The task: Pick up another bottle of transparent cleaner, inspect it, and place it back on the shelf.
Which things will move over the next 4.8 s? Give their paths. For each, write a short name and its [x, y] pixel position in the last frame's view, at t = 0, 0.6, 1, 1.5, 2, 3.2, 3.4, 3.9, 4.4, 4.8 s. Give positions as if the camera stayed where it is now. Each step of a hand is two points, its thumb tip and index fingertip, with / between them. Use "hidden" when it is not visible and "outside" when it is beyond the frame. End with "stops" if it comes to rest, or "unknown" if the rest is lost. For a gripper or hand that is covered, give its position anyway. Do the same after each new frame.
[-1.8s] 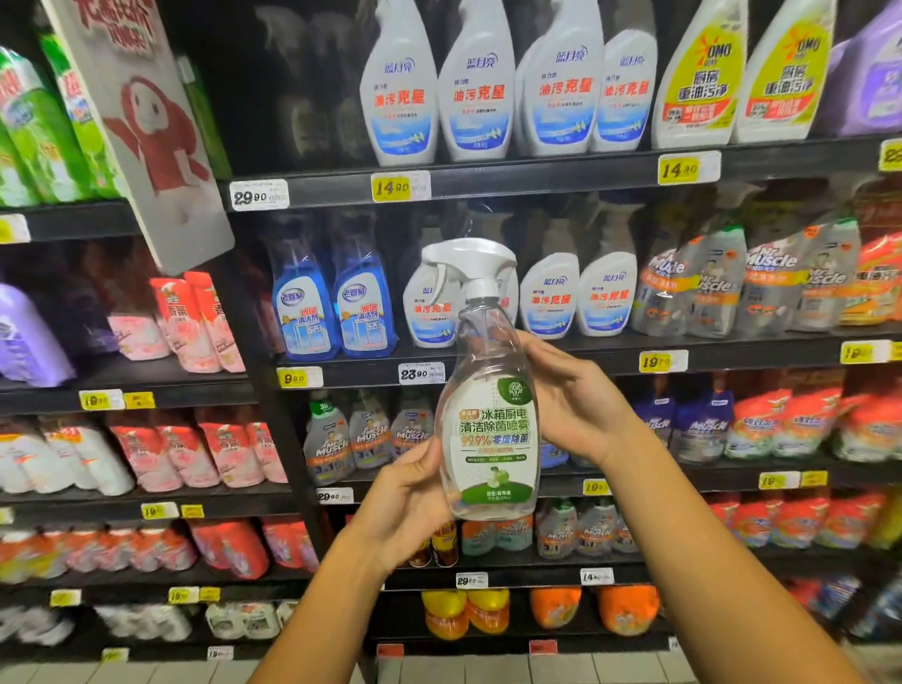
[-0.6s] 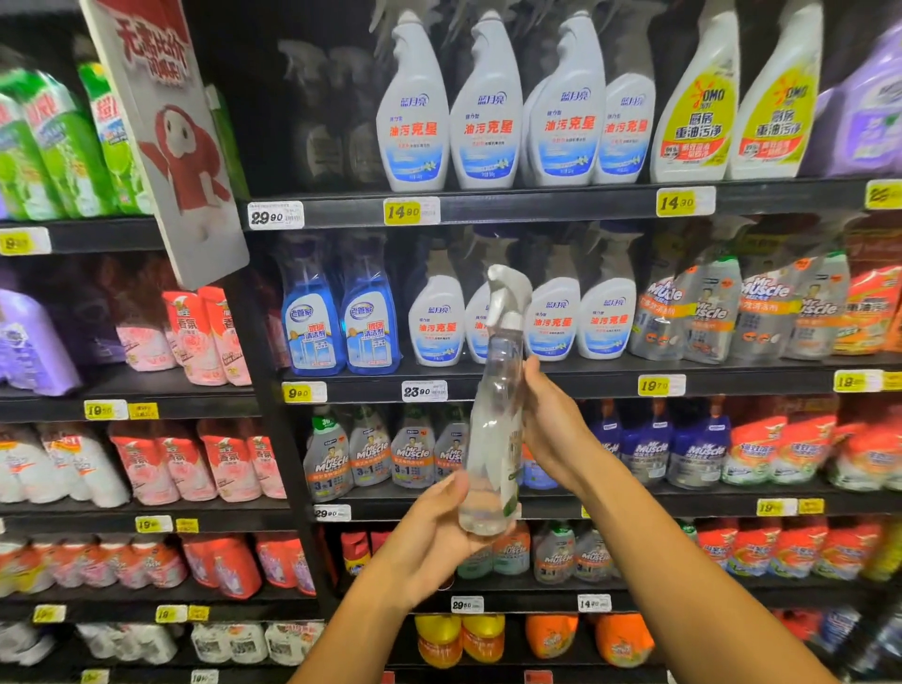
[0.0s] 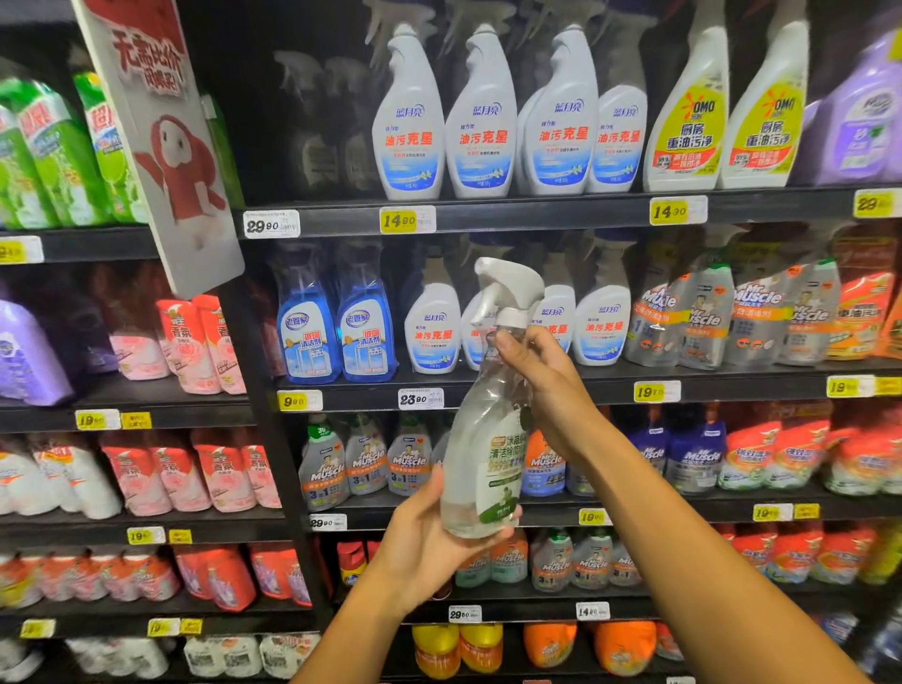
clear spray bottle with white trigger and green-white label: [489, 423] [475, 410] [452, 398] [467, 387] [474, 393] [478, 408] [479, 433] [480, 480] [477, 495] [474, 485]
left hand: [459, 466]/[502, 466] [440, 438]/[485, 440] [439, 427]/[491, 441] [425, 408]/[481, 413] [431, 412]/[490, 419] [459, 467]/[458, 445] [461, 496]/[451, 463] [459, 505]/[470, 505] [454, 472]/[467, 506] [450, 464]/[463, 495]
right hand: [494, 333]/[488, 340] [482, 317]/[472, 308] [460, 322]/[446, 339] [449, 319]/[470, 331] [454, 323]/[475, 335] [502, 348]/[481, 344] [503, 405]/[487, 390] [517, 468]/[506, 452] [504, 454]/[491, 479] [499, 444]/[491, 468]

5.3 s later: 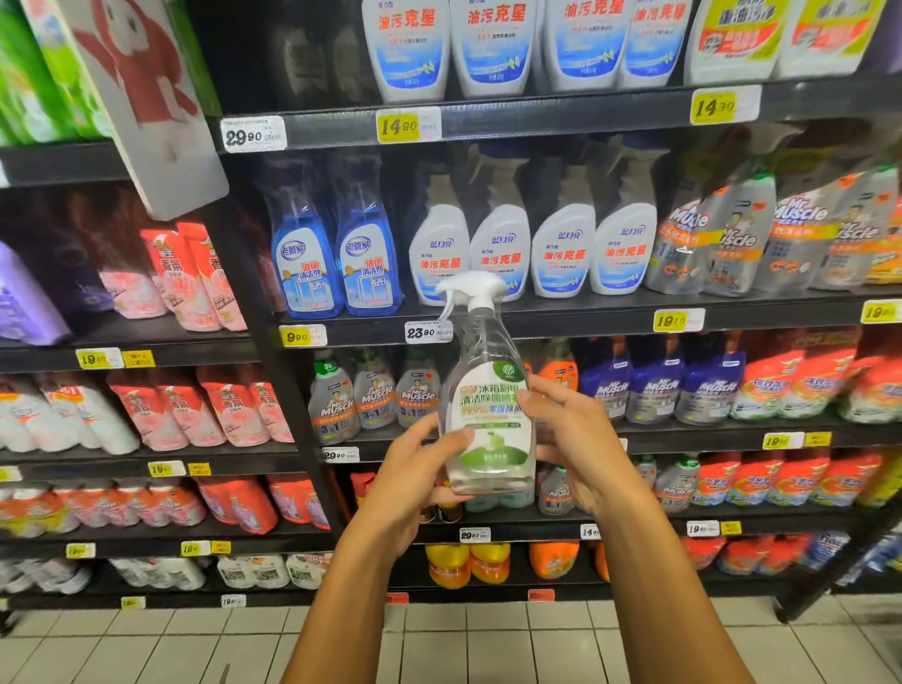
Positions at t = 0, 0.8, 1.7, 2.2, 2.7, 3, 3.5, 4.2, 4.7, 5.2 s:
clear spray bottle with white trigger and green-white label: [488, 402] [473, 395] [471, 325] [471, 307] [484, 280] [488, 260] [504, 229] [529, 194] [521, 190] [523, 166]
left hand: [469, 435]/[474, 421] [470, 448]/[442, 404] [424, 345]/[443, 301] [441, 336]/[450, 292] [433, 299]/[508, 307] [451, 279]/[515, 280] [502, 286]/[477, 263] [514, 278]/[508, 251] [507, 249]/[506, 242] [500, 187]/[518, 225]
right hand: [517, 395]/[512, 378] [504, 418]/[505, 372] [476, 342]/[457, 279] [474, 334]/[458, 277] [500, 224]/[478, 176] [504, 175]/[473, 147] [505, 145]/[479, 156] [536, 84]/[477, 92] [518, 75]/[460, 109] [520, 61]/[470, 104]

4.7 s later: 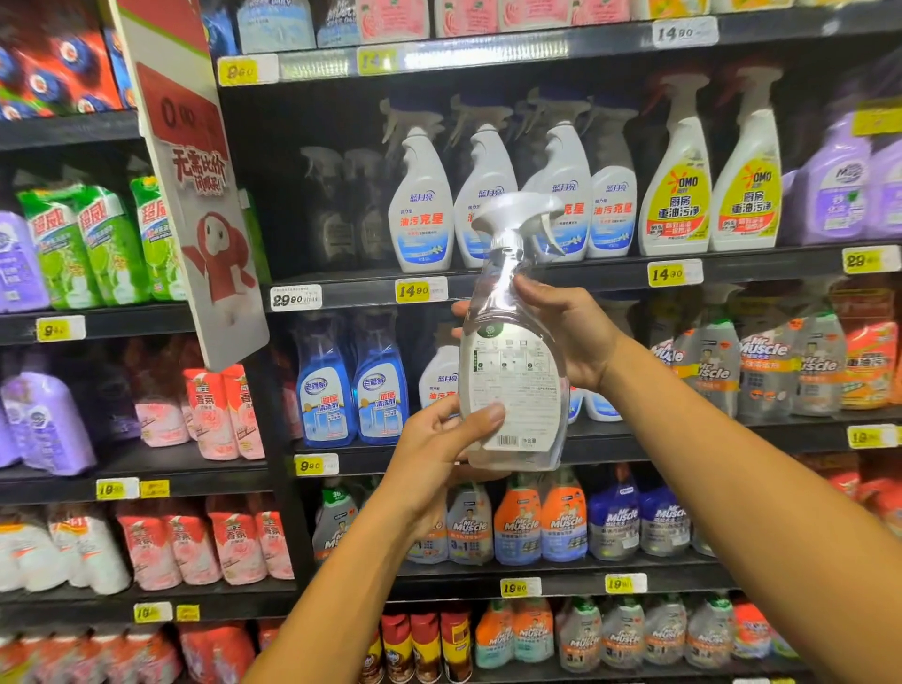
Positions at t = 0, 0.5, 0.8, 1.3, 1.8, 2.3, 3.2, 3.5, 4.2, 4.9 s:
clear spray bottle with white trigger and green-white label: [513, 360] [514, 341] [506, 349] [468, 323] [370, 304] [311, 293] [294, 215] [293, 216] [293, 216] [284, 197]
left hand: [504, 408]/[503, 397] [496, 364]/[512, 387] [493, 414]/[498, 391] [501, 413]/[448, 343] [391, 389]/[393, 338] [297, 351]/[355, 320] [286, 237]/[288, 221] [279, 231]/[275, 220] [273, 227]/[260, 221] [264, 163]/[271, 143]
right hand: [506, 281]/[464, 301] [507, 268]/[471, 293] [501, 276]/[471, 278] [449, 263]/[448, 250] [328, 229]/[355, 218] [331, 242]/[326, 205] [297, 188]/[302, 162] [295, 196]/[301, 174] [301, 218]/[300, 197] [321, 127]/[313, 108]

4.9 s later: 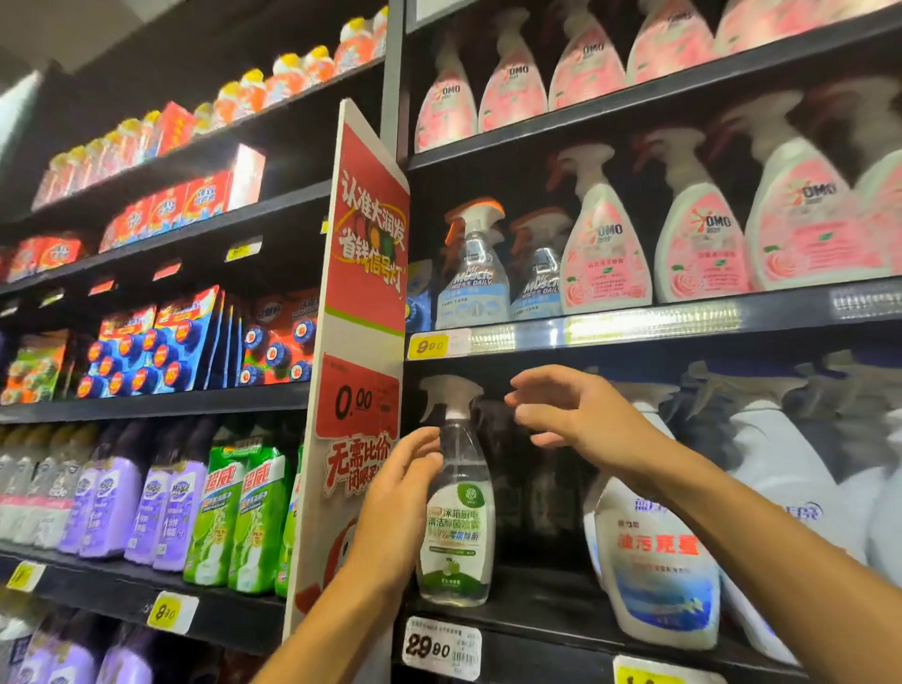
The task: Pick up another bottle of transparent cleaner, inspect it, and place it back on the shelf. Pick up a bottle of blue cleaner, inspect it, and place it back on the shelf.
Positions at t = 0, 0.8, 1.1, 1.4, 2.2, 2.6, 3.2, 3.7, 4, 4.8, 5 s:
Mr Muscle spray bottle with orange trigger and light blue label: [474, 278] [472, 279] [478, 274] [506, 254] [607, 373] [606, 450] outside outside hidden hidden hidden
left hand: [435, 455]/[448, 431] [388, 212]/[383, 214] [376, 209]/[374, 210] [422, 250]/[418, 232] [597, 432]/[580, 394] [587, 544]/[554, 452] outside unknown
right hand: [515, 411]/[508, 387] [465, 272]/[491, 267] [474, 281]/[494, 273] [502, 246]/[511, 246] [627, 323]/[599, 333] [601, 345]/[560, 325] [605, 643]/[571, 597] outside unknown

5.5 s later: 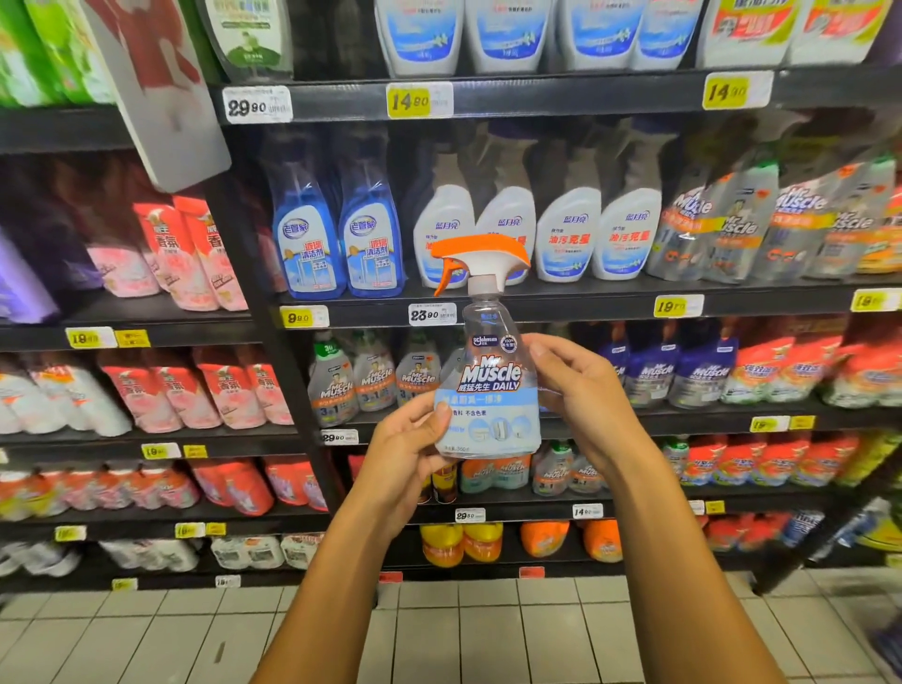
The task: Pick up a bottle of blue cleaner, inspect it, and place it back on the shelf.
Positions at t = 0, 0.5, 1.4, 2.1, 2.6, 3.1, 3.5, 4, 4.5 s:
Mr Muscle spray bottle with orange trigger and light blue label: [488, 369] [492, 373] [508, 343] [490, 336] [481, 328] [487, 313] [480, 316] [481, 308] [474, 298]
left hand: [446, 407]/[462, 392] [448, 405]/[469, 394] [474, 398]/[471, 365] [477, 410]/[480, 385] [419, 367]/[463, 366] [442, 367]/[465, 355] [423, 368]/[454, 357] [429, 353]/[472, 350] [427, 337]/[493, 340]
right hand: [531, 346]/[510, 338] [522, 358]/[516, 345] [532, 334]/[512, 320] [506, 316]/[487, 290] [495, 296]/[490, 298] [494, 280]/[493, 274] [498, 267]/[491, 272] [487, 227]/[476, 246] [481, 232]/[479, 229]

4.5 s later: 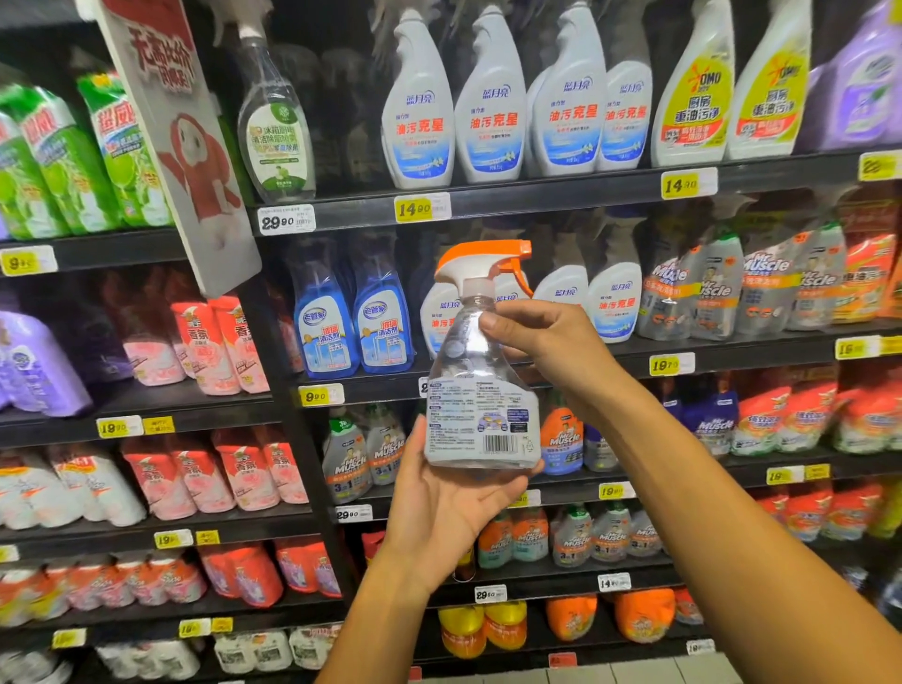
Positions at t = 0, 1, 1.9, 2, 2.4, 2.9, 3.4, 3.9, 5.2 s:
Mr Muscle spray bottle with orange trigger and light blue label: [481, 375] [486, 380] [480, 371] [485, 371] [483, 382] [509, 382] [505, 390] [510, 406] [501, 374]
left hand: [441, 412]/[501, 410] [503, 449]/[474, 406] [454, 423]/[460, 397] [455, 422]/[462, 397] [454, 428]/[458, 403] [508, 447]/[503, 403] [487, 446]/[471, 406] [466, 436]/[475, 401] [489, 433]/[466, 378]
right hand: [483, 319]/[481, 317] [478, 327]/[470, 324] [508, 357]/[496, 339] [511, 364]/[500, 338] [515, 376]/[511, 345] [526, 408]/[508, 387] [535, 407]/[516, 391] [531, 385]/[531, 395] [516, 407]/[519, 349]

